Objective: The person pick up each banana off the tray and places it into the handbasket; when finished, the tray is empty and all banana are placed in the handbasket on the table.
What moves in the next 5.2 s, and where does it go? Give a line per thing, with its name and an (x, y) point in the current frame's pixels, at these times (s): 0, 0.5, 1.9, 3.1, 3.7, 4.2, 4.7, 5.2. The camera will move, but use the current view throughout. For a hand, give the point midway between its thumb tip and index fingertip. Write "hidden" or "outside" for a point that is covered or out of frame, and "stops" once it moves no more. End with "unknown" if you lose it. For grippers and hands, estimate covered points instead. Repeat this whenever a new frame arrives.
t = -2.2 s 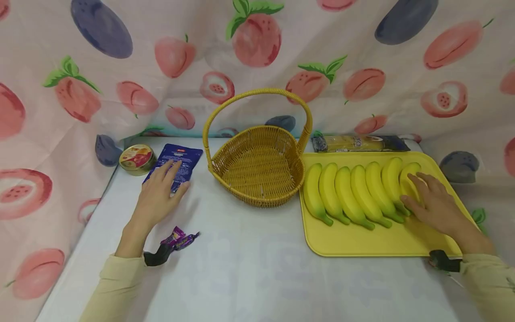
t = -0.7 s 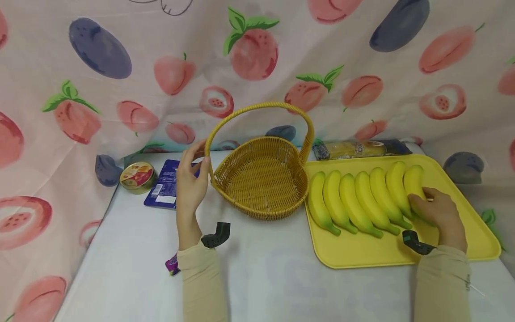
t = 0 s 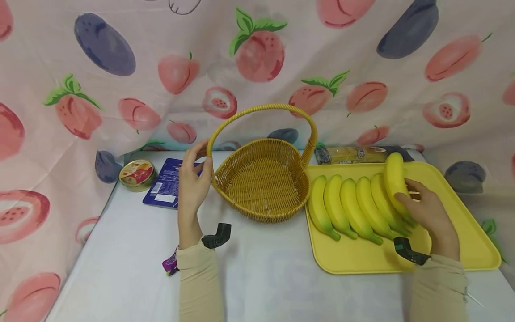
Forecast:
yellow banana: (395, 183) (374, 183) (287, 180) (255, 188) (247, 195) (244, 196) (244, 196) (248, 199)
right hand: (401, 185) (377, 187) (293, 184) (253, 183) (247, 193) (246, 197) (248, 194) (264, 187)

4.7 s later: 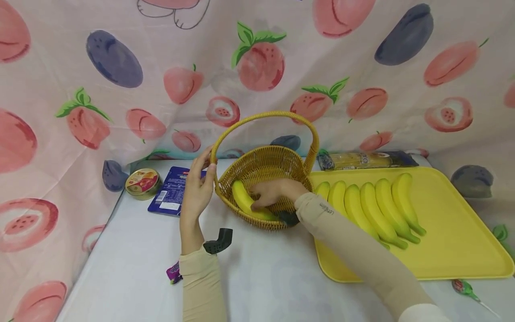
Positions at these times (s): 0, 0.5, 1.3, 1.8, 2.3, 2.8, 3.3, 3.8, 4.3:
right hand: (251, 200) (267, 193) (322, 185) (352, 183) (386, 183) (410, 187) (408, 194) (406, 197) (407, 192)

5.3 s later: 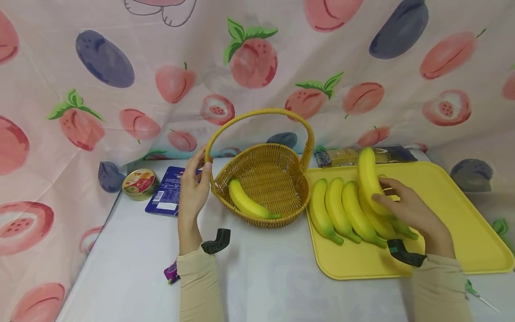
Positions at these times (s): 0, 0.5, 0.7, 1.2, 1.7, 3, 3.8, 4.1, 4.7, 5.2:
yellow banana: (369, 182) (350, 184) (341, 186) (323, 193) (310, 194) (267, 185) (256, 192) (253, 193) (255, 194) (257, 195)
right hand: (375, 187) (355, 190) (349, 193) (331, 200) (318, 201) (272, 185) (258, 192) (257, 194) (259, 188) (279, 186)

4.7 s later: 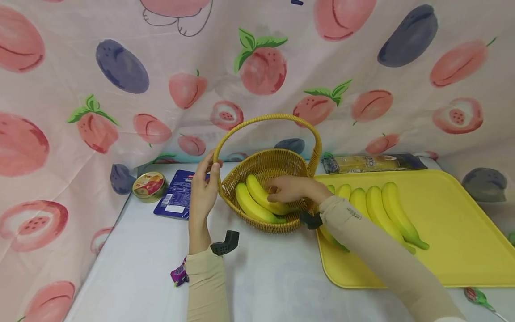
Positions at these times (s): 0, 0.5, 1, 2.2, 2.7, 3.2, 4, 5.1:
yellow banana: (395, 211) (395, 211) (395, 211) (395, 211) (395, 211) (395, 212) (399, 215) (378, 206)
right hand: (266, 193) (286, 190) (309, 188) (377, 189) (395, 195) (394, 206) (397, 203) (377, 199)

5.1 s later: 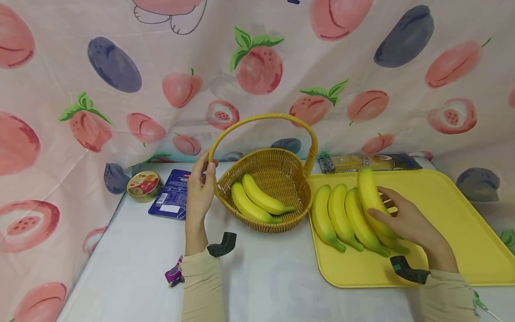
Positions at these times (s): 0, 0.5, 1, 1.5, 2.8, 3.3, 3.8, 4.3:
yellow banana: (371, 201) (352, 203) (333, 205) (314, 199) (273, 177) (268, 178) (268, 184) (266, 186)
right hand: (373, 198) (353, 202) (336, 206) (319, 203) (274, 176) (268, 175) (267, 179) (267, 184)

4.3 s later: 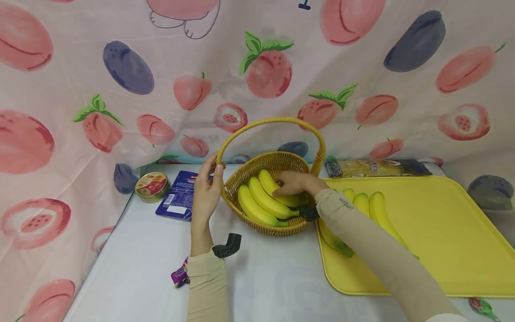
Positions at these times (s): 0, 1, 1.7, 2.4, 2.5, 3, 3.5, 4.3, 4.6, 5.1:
yellow banana: (381, 214) (381, 214) (381, 214) (381, 214) (381, 214) (381, 214) (388, 225) (389, 224) (390, 222) (380, 221)
right hand: (273, 187) (300, 184) (341, 189) (377, 200) (379, 202) (382, 208) (381, 215) (380, 211) (377, 208) (362, 206)

